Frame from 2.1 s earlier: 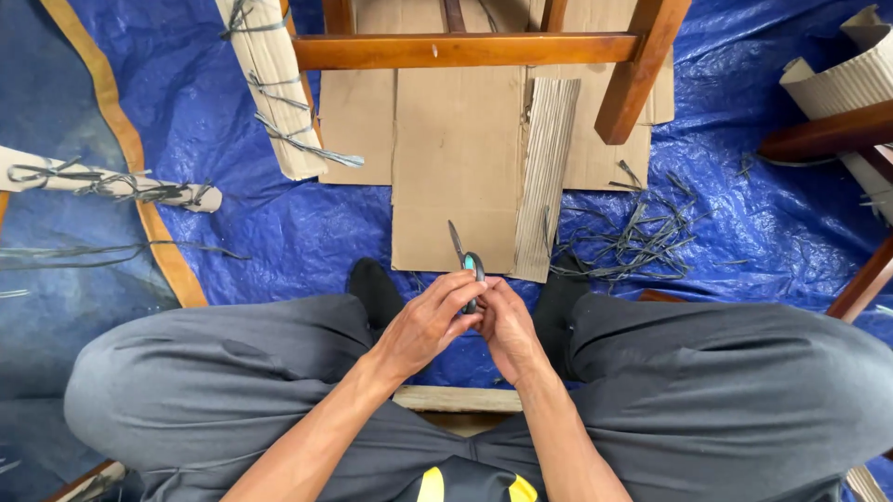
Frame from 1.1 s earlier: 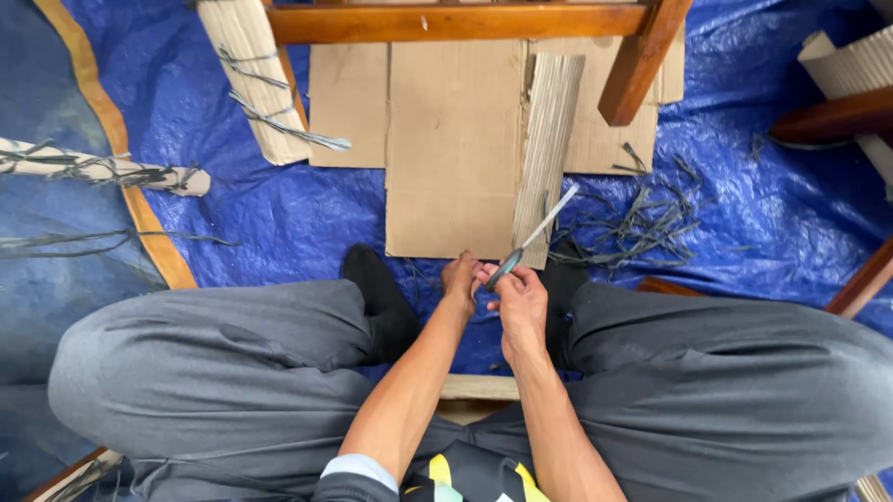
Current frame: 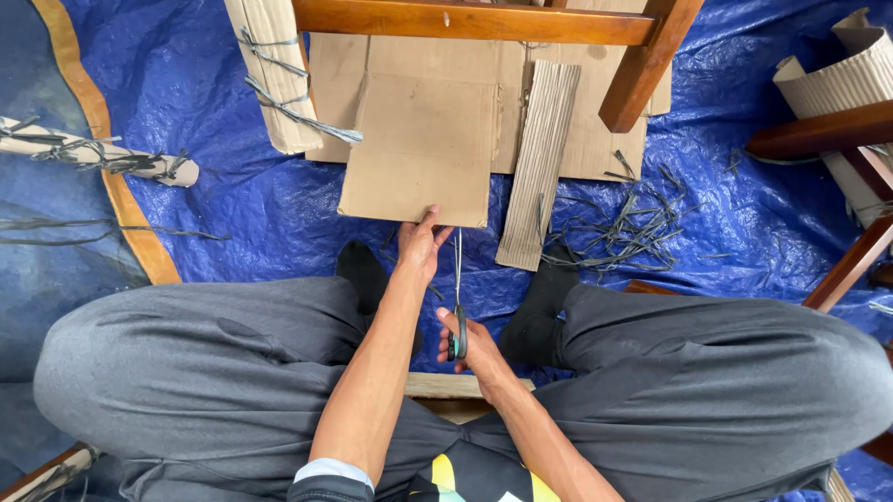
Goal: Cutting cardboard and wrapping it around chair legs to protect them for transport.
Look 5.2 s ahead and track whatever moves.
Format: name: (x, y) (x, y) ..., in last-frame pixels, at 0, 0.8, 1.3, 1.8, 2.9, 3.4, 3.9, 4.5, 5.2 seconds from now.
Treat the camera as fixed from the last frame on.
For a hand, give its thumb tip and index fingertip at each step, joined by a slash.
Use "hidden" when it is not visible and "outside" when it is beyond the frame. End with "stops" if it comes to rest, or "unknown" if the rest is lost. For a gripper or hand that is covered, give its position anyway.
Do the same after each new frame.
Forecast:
black and teal scissors: (459, 307) (464, 268) stops
left hand: (435, 206)/(433, 201) (440, 213)/(439, 209) (445, 217)/(444, 211) stops
right hand: (443, 311)/(445, 336) (448, 270)/(450, 293) stops

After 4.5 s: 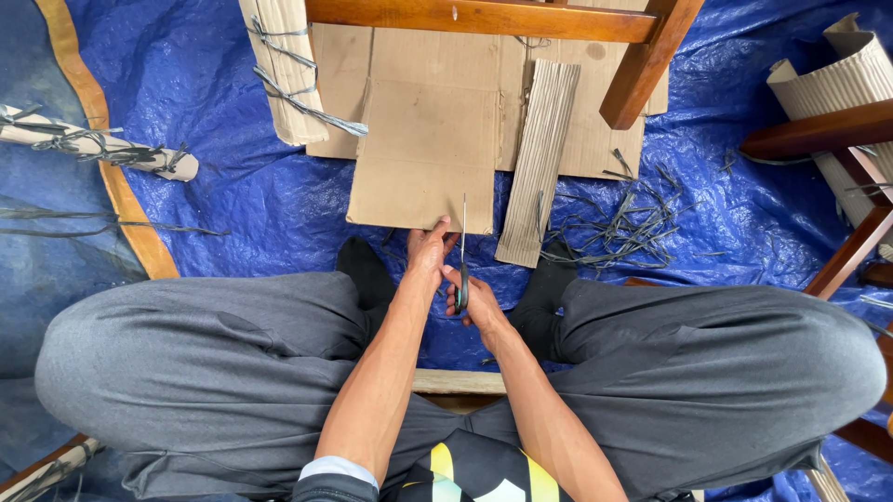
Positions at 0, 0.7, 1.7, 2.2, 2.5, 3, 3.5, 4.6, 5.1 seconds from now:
black and teal scissors: (463, 264) (463, 264) (466, 262) (466, 261) (468, 262) (468, 261) (472, 256) (474, 248) (472, 246)
right hand: (447, 268)/(450, 292) (448, 267)/(451, 290) (450, 268)/(452, 290) (450, 266)/(452, 289) (450, 265)/(452, 288) (451, 265)/(455, 289) (455, 261)/(457, 283) (460, 254)/(461, 276) (456, 252)/(456, 275)

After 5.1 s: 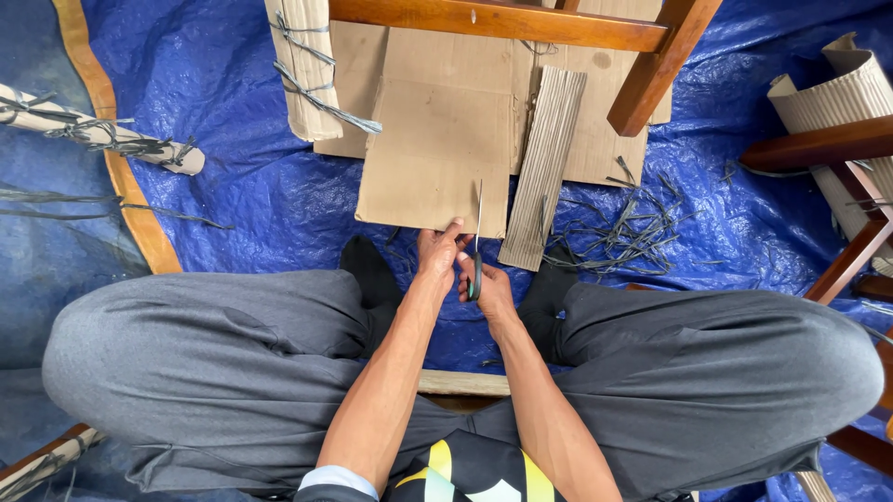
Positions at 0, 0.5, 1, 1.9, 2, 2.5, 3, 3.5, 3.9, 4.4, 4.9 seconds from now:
black and teal scissors: (477, 250) (477, 245) (483, 239) (484, 237) (485, 234) (489, 231) (484, 256) (515, 292) (497, 264) (499, 236) (498, 230)
flat brown cardboard sheet: (441, 138) (442, 139) (449, 141) (452, 140) (454, 139) (460, 141) (463, 140) (463, 145) (461, 143) (470, 150) (464, 152)
left hand: (461, 219)/(457, 214) (461, 221)/(459, 217) (464, 223)/(462, 224) (465, 224)/(465, 229) (466, 225)/(466, 231) (467, 227)/(467, 227) (467, 233)/(464, 226) (465, 236)/(460, 224) (463, 235)/(458, 226) (474, 234)/(474, 231) (475, 235)/(474, 235)
right hand: (461, 255)/(461, 278) (461, 248)/(462, 274) (468, 241)/(467, 264) (469, 238)/(466, 261) (470, 235)/(468, 259) (474, 231)/(471, 256) (474, 255)/(465, 283) (509, 291)/(497, 327) (497, 250)/(481, 289) (491, 234)/(481, 265) (485, 230)/(476, 258)

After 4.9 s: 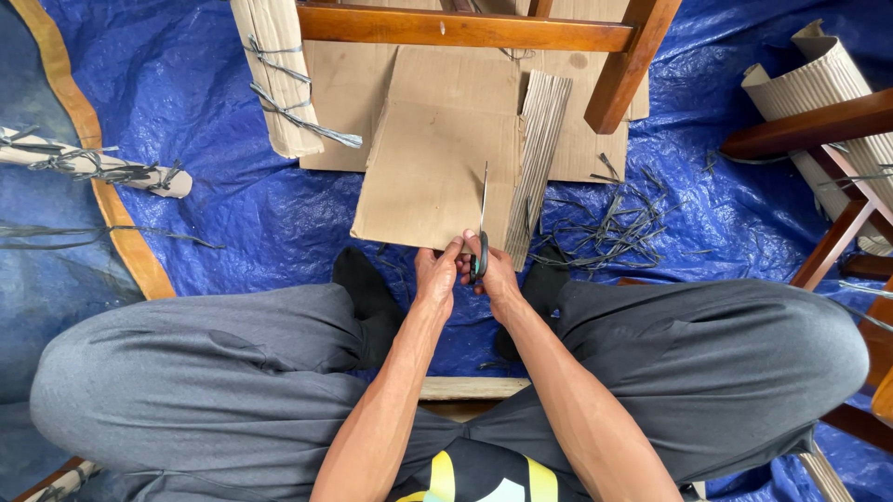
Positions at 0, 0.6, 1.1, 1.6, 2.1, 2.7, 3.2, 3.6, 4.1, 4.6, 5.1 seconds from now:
left hand: (460, 238)/(459, 238) (459, 238)/(458, 235) (464, 243)/(463, 242) (465, 251)/(461, 244) (398, 177)/(357, 173) (388, 181)/(381, 183) (382, 180)/(373, 178) (382, 181)/(370, 183) (384, 182)/(373, 182) stops

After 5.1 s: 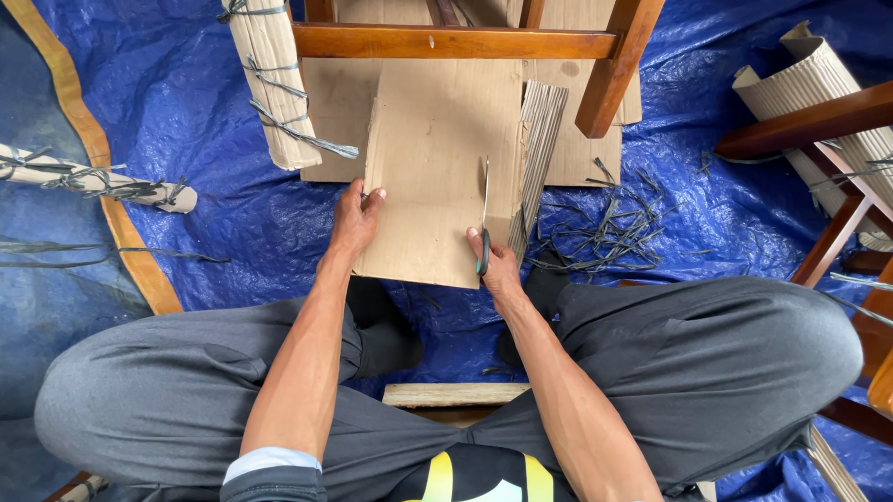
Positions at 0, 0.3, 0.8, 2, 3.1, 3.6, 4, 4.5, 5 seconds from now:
flat brown cardboard sheet: (442, 170) (443, 171) (440, 172) (424, 184) (421, 191) (425, 189) (420, 189) (421, 189) (435, 190)
left hand: (382, 190)/(373, 188) (384, 191)/(374, 188) (383, 194)/(375, 190) (394, 183)/(376, 176) (394, 197)/(381, 182) (396, 196)/(383, 183) (394, 197)/(380, 184) (395, 200)/(382, 186) (405, 219)/(362, 173)

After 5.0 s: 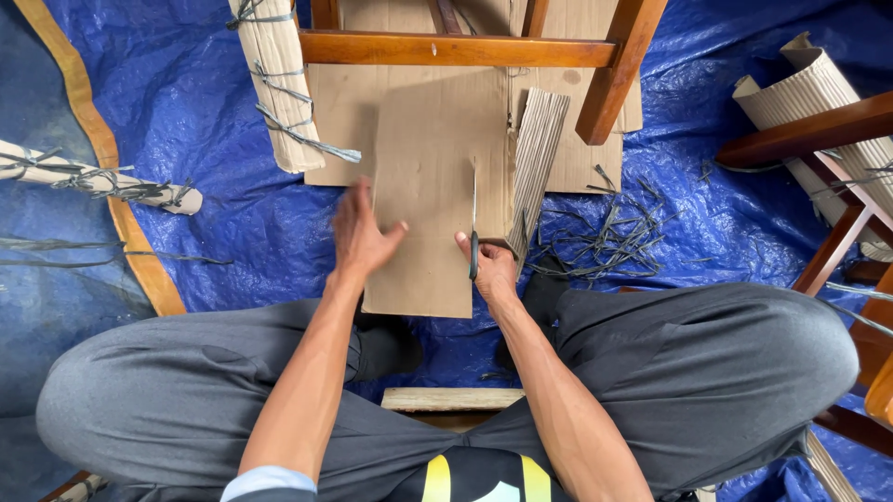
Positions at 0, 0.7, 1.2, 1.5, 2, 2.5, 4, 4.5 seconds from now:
black and teal scissors: (474, 229) (487, 222) (480, 223) (457, 284) (530, 268) (542, 237) (420, 319) (438, 265)
flat brown cardboard sheet: (435, 195) (450, 184) (441, 185) (419, 175) (378, 253) (361, 293) (453, 56) (444, 46)
left hand: (405, 225)/(362, 178) (422, 264)/(451, 237) (418, 259)/(447, 240) (408, 235)/(424, 232) (349, 272)/(386, 261) (356, 265)/(343, 277) (370, 87)/(362, 79) (362, 80)/(360, 77)
right hand: (458, 235)/(468, 265) (482, 227)/(470, 252) (472, 221)/(472, 254) (450, 282)/(443, 321) (514, 289)/(537, 253) (511, 261)/(509, 243) (405, 353)/(417, 350) (420, 280)/(429, 293)

